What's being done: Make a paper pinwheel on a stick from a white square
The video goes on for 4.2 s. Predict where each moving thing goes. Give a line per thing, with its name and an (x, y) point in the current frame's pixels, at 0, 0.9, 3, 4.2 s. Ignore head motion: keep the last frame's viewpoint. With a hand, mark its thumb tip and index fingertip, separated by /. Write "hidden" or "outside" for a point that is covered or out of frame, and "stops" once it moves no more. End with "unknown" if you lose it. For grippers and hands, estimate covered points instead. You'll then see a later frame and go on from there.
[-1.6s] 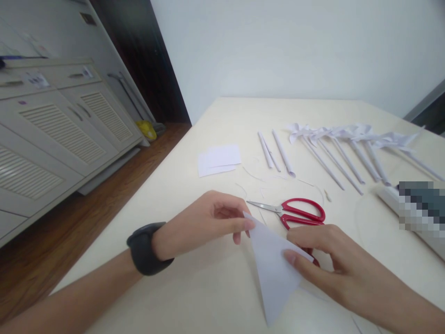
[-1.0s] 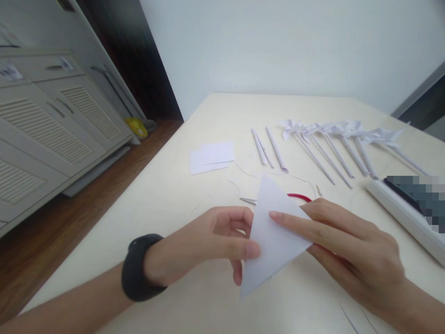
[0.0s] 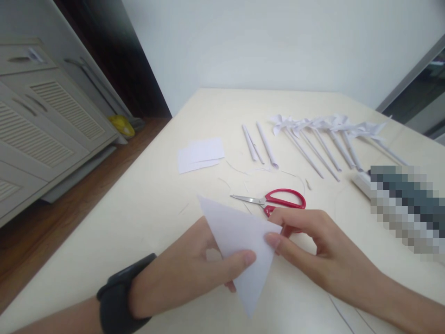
white folded paper triangle: (245, 244) (243, 266) (241, 263) (241, 274)
left hand: (257, 255)/(269, 237) (250, 263)/(250, 270) (251, 250)/(258, 254) (249, 251)/(231, 272)
right hand: (268, 235)/(278, 253) (268, 249)/(280, 272) (280, 237)/(285, 250) (253, 246)/(273, 275)

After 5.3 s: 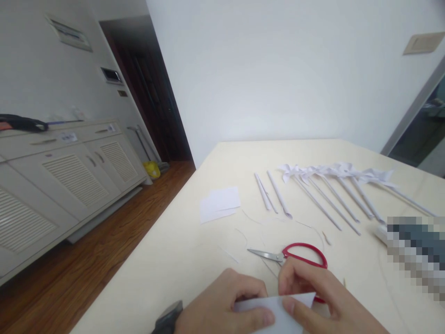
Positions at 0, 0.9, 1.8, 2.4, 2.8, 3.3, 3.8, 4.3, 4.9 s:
white folded paper triangle: (278, 315) (268, 331) (252, 312) (248, 278) (261, 299) (274, 266) (267, 257) (252, 243) (216, 256)
red-handled scissors: (286, 257) (286, 257) (289, 260) (300, 267) (308, 272) (317, 261) (316, 249) (312, 265) (311, 273)
left hand: (276, 318)/(256, 327) (270, 305)/(259, 331) (264, 291)/(264, 285) (253, 264)/(252, 265) (271, 318)/outside (274, 293)/(280, 280) (274, 284)/(275, 282) (264, 265)/(264, 266) (258, 271)/(255, 271)
right hand: (290, 304)/(291, 307) (311, 301)/(298, 301) (300, 269)/(290, 261) (305, 297)/(308, 298) (296, 294)/(295, 288) (300, 278)/(314, 265) (307, 260)/(316, 269) (300, 278)/(304, 283) (306, 269)/(325, 312)

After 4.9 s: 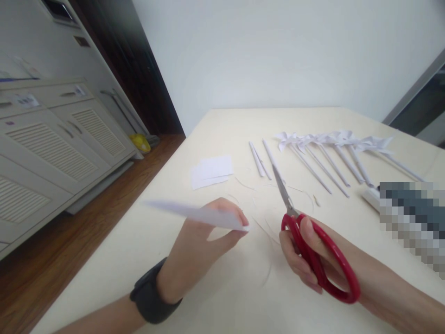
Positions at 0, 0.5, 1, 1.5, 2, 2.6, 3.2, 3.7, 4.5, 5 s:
white folded paper triangle: (202, 215) (248, 302) (253, 307) (270, 267) (258, 227) (271, 226) (266, 231) (225, 197) (221, 199) (237, 217)
red-handled scissors: (299, 227) (290, 239) (284, 250) (302, 216) (301, 218) (309, 207) (308, 211) (319, 214) (290, 242) (295, 254)
left hand: (245, 228)/(242, 228) (241, 250)/(253, 260) (249, 259)/(258, 269) (265, 252)/(259, 265) (267, 259)/(265, 270) (269, 277)/(254, 330) (271, 274)/(269, 284) (254, 234)/(254, 237) (257, 234)/(261, 234) (269, 258)/(274, 261)
right hand: (294, 224)/(308, 258) (273, 260)/(269, 260) (269, 268)/(278, 271) (286, 225)/(288, 237) (282, 231)/(294, 237) (292, 218)/(302, 225) (291, 225)/(298, 230) (322, 206)/(317, 243) (267, 267)/(275, 263) (278, 270)/(279, 272)

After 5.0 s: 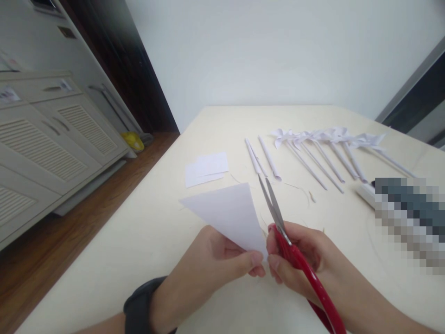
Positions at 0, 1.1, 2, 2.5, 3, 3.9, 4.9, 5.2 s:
white folded paper triangle: (231, 214) (189, 219) (189, 223) (188, 222) (191, 224) (197, 223) (233, 243) (215, 229)
red-handled scissors: (291, 250) (278, 259) (278, 260) (276, 260) (276, 260) (275, 263) (290, 243) (287, 241)
left hand: (264, 256)/(269, 259) (235, 228)/(230, 259) (238, 232)/(221, 276) (235, 234)/(222, 273) (240, 235)/(226, 279) (244, 234)/(231, 280) (262, 271)/(256, 312) (245, 248)/(235, 290)
right hand: (273, 267)/(274, 269) (269, 266)/(281, 298) (274, 274)/(285, 303) (274, 269)/(289, 307) (269, 268)/(290, 308) (270, 278)/(289, 306) (267, 268)/(282, 277) (275, 254)/(292, 290)

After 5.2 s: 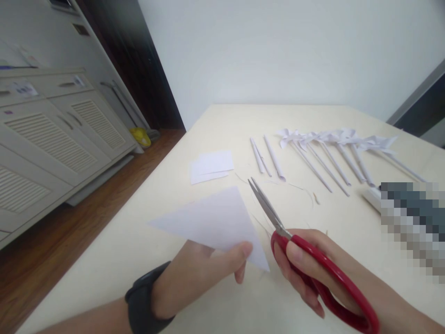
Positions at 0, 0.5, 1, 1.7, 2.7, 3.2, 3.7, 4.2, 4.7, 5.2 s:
white folded paper triangle: (219, 225) (207, 214) (207, 217) (206, 220) (212, 225) (213, 224) (211, 226) (212, 227) (219, 233) (235, 254)
red-handled scissors: (290, 240) (281, 259) (279, 262) (278, 262) (280, 261) (279, 263) (279, 264) (278, 265) (289, 233) (275, 223)
left hand: (248, 245)/(237, 284) (236, 227)/(225, 266) (239, 230)/(230, 266) (240, 229)/(232, 268) (242, 234)/(232, 279) (243, 235)/(233, 277) (243, 235)/(233, 279) (244, 236)/(232, 279) (251, 250)/(237, 290) (256, 280)/(236, 326)
right hand: (277, 252)/(294, 287) (279, 264)/(292, 298) (272, 269)/(288, 305) (268, 262)/(290, 310) (267, 267)/(278, 306) (270, 269)/(274, 308) (273, 270)/(293, 313) (269, 277)/(296, 320) (275, 247)/(297, 258) (289, 229)/(279, 221)

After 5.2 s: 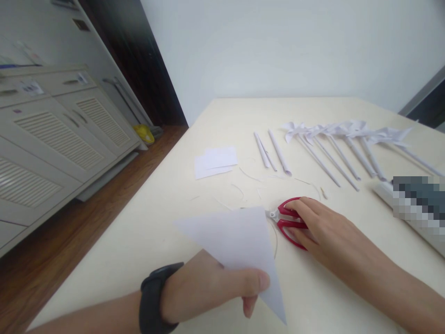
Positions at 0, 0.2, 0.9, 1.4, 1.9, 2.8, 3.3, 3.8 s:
white folded paper triangle: (242, 249) (244, 251) (256, 264) (262, 260) (243, 220) (232, 208) (226, 201) (225, 205)
red-handled scissors: (281, 218) (280, 220) (302, 222) (307, 217) (301, 221) (289, 218) (296, 216) (296, 226)
left hand: (264, 275)/(246, 320) (265, 279)/(246, 322) (268, 300)/(260, 324) (272, 272)/(273, 286) (253, 224)/(250, 244) (242, 208)/(239, 232) (236, 202)/(234, 225) (237, 208)/(238, 230)
right hand: (296, 223)/(286, 216) (296, 226)/(283, 218) (283, 248)/(294, 239) (286, 240)/(297, 232) (294, 220)/(301, 239) (284, 222)/(291, 241) (299, 220)/(281, 237) (300, 234)/(302, 269)

